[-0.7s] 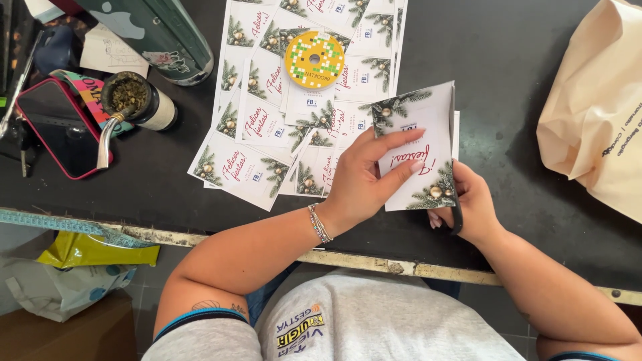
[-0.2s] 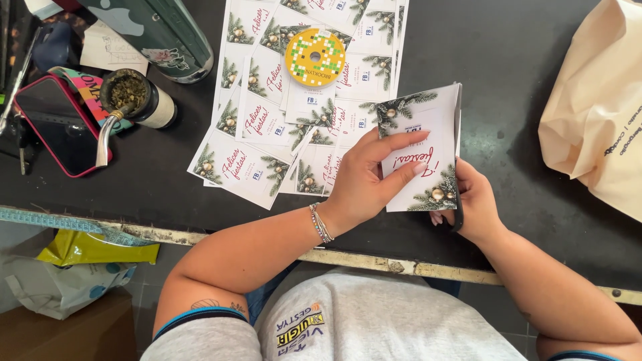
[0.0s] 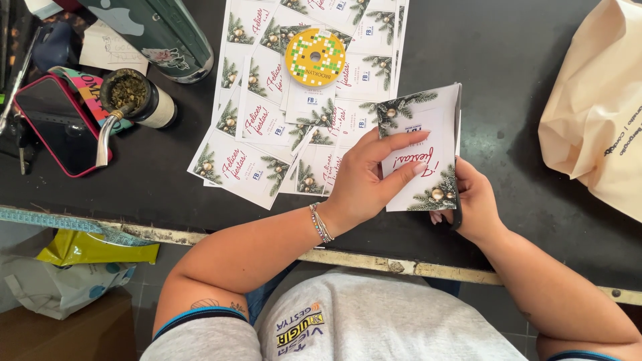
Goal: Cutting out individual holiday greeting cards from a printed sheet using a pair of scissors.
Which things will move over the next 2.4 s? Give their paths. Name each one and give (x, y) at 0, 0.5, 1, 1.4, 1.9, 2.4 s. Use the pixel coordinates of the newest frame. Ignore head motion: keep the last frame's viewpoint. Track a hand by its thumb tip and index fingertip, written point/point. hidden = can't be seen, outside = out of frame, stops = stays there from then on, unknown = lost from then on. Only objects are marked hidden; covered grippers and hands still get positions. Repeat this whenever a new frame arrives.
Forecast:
holiday greeting card: (419, 150) (425, 161) (424, 161) (423, 159) (415, 127) (419, 120)
black-handled scissors: (457, 158) (462, 152) (461, 152) (464, 144) (506, 127) (519, 114)
left hand: (417, 168)/(418, 134) (425, 173)/(427, 139) (425, 173)/(428, 139) (425, 170)/(424, 129) (388, 133)/(402, 99) (394, 128)/(383, 80)
right hand: (424, 193)/(433, 179) (424, 188)/(435, 169) (421, 187)/(434, 163) (427, 176)/(438, 161) (478, 157)/(469, 150) (458, 151)/(484, 142)

